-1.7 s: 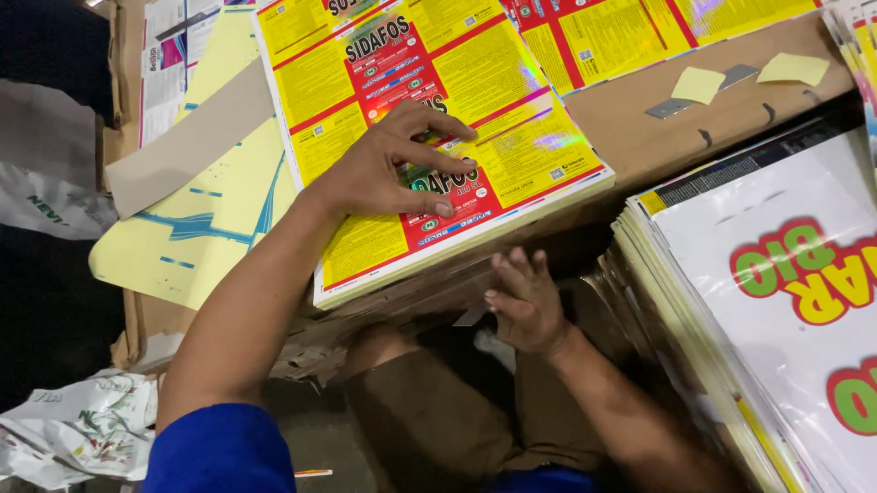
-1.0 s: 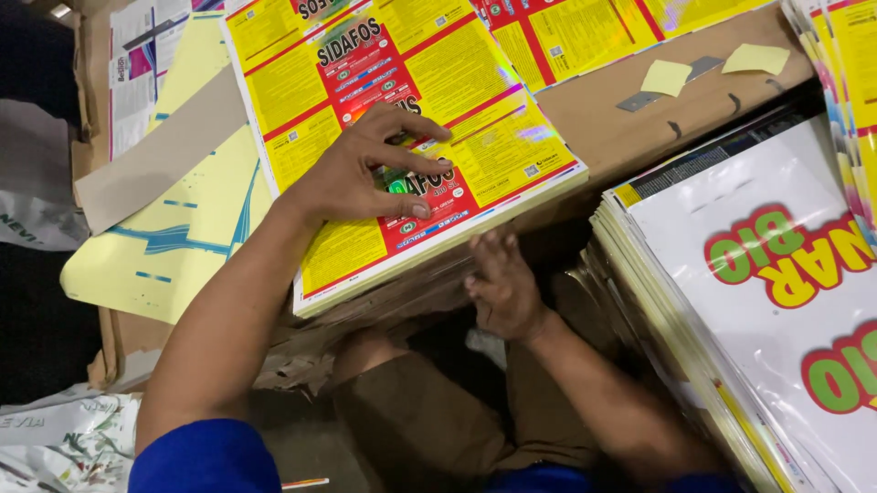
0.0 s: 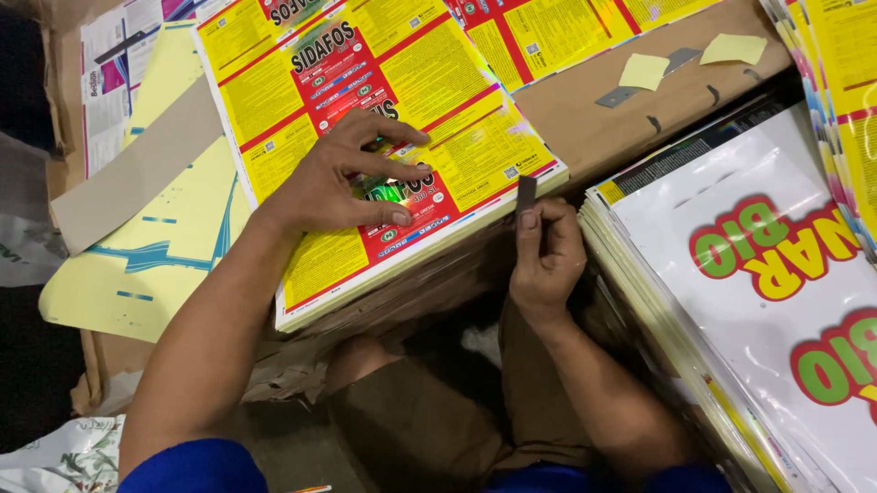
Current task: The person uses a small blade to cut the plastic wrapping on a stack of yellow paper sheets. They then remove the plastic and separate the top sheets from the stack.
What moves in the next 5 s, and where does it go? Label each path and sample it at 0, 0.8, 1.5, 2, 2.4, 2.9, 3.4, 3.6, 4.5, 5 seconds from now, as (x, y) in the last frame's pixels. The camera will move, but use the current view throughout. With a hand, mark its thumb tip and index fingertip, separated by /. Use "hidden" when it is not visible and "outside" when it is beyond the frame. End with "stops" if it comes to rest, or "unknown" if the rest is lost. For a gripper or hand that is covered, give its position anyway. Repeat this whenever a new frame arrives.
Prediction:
small dark metal blade: (526, 196) (523, 201) (503, 219) (502, 218) (491, 223) (493, 223) (467, 237) (470, 232) (460, 237) (453, 244)
right hand: (532, 214)/(530, 217) (522, 218)/(521, 218) (506, 225)/(508, 229) (502, 227)/(504, 230) (498, 228)/(500, 232) (494, 231)/(497, 235) (481, 238)/(485, 240) (477, 238)/(482, 240) (466, 242)/(470, 246) (459, 247)/(464, 248)

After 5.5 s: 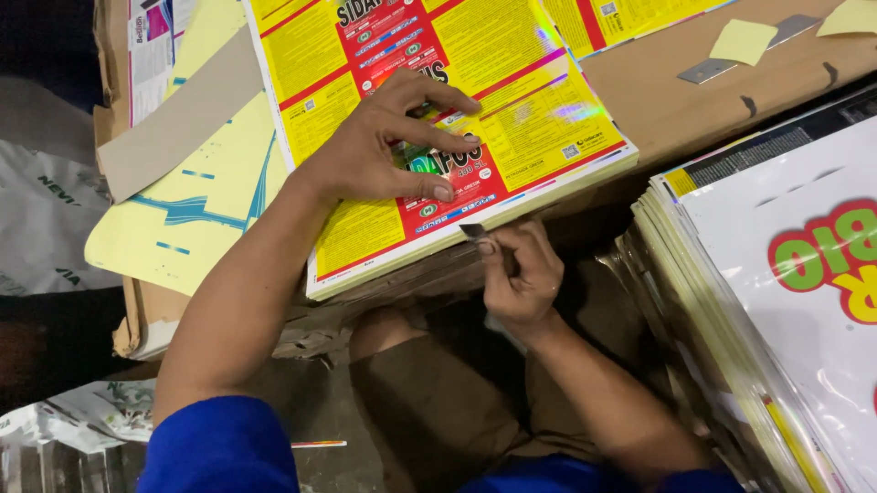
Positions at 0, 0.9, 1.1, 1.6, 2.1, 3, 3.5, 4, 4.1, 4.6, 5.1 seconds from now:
small dark metal blade: (476, 234) (470, 233) (464, 241) (443, 254) (444, 249) (430, 253) (455, 241) (408, 262) (431, 252) (433, 245) (421, 256)
right hand: (491, 233)/(497, 232) (471, 240)/(477, 242) (467, 246)/(473, 245) (457, 248)/(463, 245) (450, 254)/(456, 252) (443, 252)/(447, 248) (452, 250)/(455, 248) (430, 258)/(434, 253) (435, 257)/(438, 253) (444, 248)/(449, 247) (432, 262)/(437, 257)

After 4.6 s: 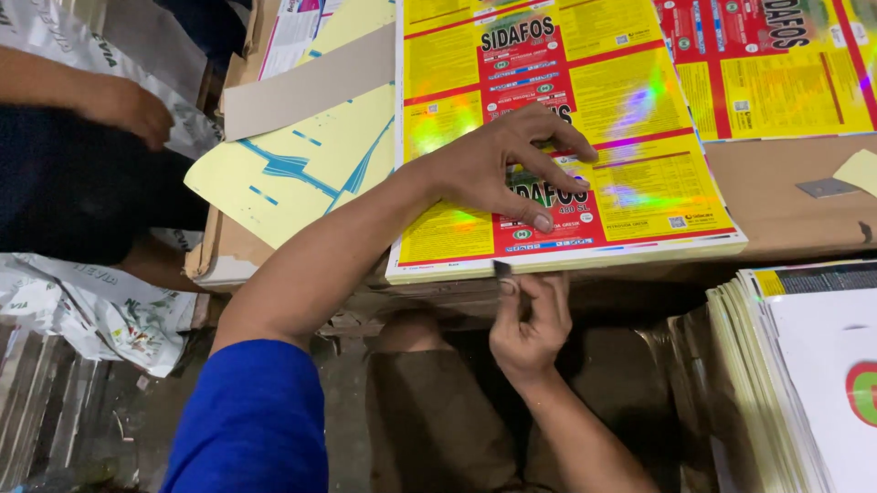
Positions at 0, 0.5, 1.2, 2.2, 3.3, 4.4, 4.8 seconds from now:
small dark metal blade: (503, 271) (488, 277) (471, 282) (437, 287) (582, 270) (597, 231) (609, 237)
stack of yellow SIDAFOS label sheets: (532, 110) (532, 110) (532, 110) (532, 110) (532, 110) (521, 131) (528, 150)
left hand: (544, 235)/(577, 194) (539, 237)/(573, 194) (536, 243)/(568, 201) (534, 245)/(564, 201) (543, 233)/(546, 182) (522, 300)/(516, 260) (453, 269)/(470, 253)
right hand: (512, 277)/(518, 278) (497, 286)/(503, 284) (480, 288)/(484, 287) (457, 289)/(458, 286) (595, 278)/(595, 271) (605, 248)/(614, 241) (615, 254)/(619, 250)

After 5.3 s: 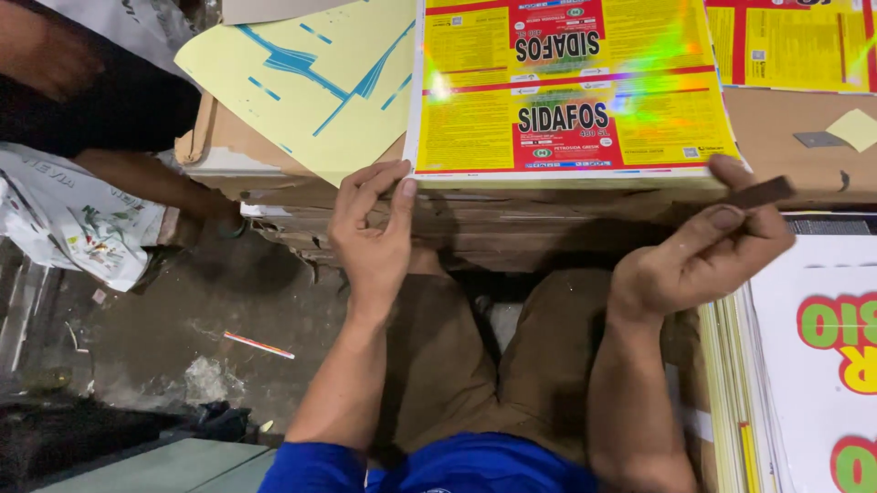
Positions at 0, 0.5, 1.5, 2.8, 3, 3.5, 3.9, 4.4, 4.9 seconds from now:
small dark metal blade: (751, 197) (778, 203) (828, 215) (496, 197) (502, 195) (517, 269) hidden hidden hidden
stack of yellow SIDAFOS label sheets: (559, 52) (550, 23) (564, 29) (561, 82) (559, 80) (582, 5) stops
left hand: (411, 183)/(403, 164) (413, 183)/(396, 162) (395, 190)/(383, 158) (449, 183)/(432, 153) (447, 182)/(431, 155) (446, 198)/(434, 145) (505, 281)/(494, 266) (524, 274)/(522, 258) (526, 277)/(526, 258)
right hand: (730, 210)/(740, 185) (778, 205)/(751, 212) (804, 226)/(805, 209) (497, 206)/(502, 204) (498, 204)/(501, 203) (518, 278)/(521, 277) (512, 311)/(513, 307) (510, 314)/(506, 303) (508, 315)/(500, 307)

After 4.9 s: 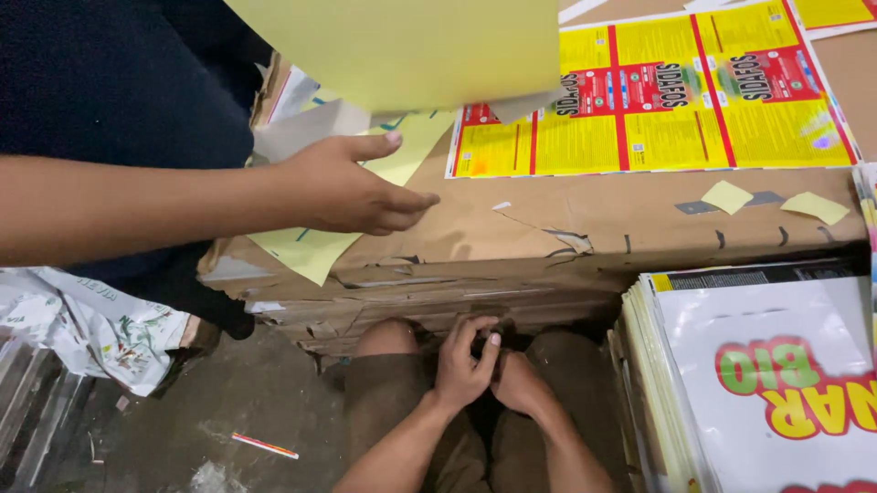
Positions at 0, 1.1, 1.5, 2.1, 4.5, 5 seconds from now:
left hand: (493, 337)/(492, 319) (493, 334)/(490, 318) (493, 332)/(492, 316) (495, 332)/(493, 316) (513, 333)/(505, 316) (505, 337)/(516, 337)
right hand: (488, 375)/(480, 368) (491, 371)/(482, 354) (494, 370)/(482, 335) (495, 372)/(485, 346) unknown

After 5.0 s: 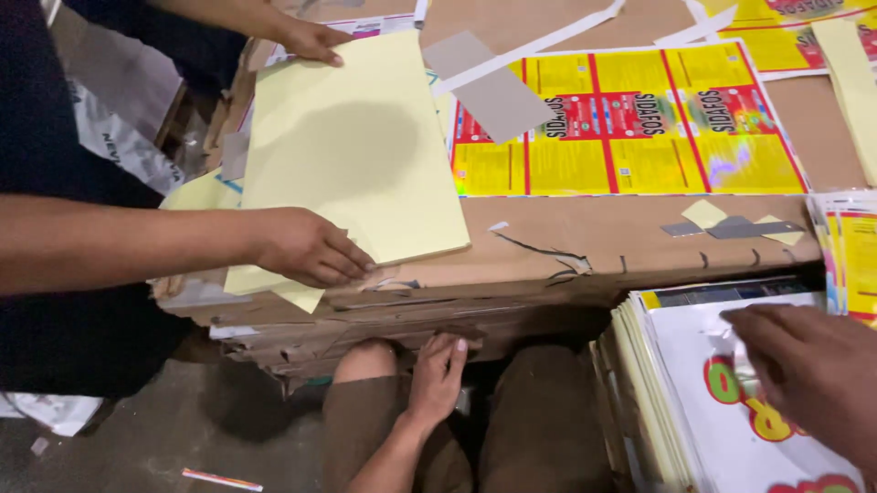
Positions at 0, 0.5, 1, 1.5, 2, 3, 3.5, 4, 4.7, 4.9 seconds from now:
left hand: (463, 342)/(473, 343) (486, 423)/(469, 415) (480, 411)/(471, 397) (482, 416)/(474, 400) (482, 410)/(478, 392) stops
right hand: (755, 339)/(732, 313) (690, 274)/(664, 249) (568, 194)/(567, 196) (558, 193)/(552, 199) (567, 188)/(561, 191) (567, 190)/(561, 194) (560, 186)/(554, 190) stops

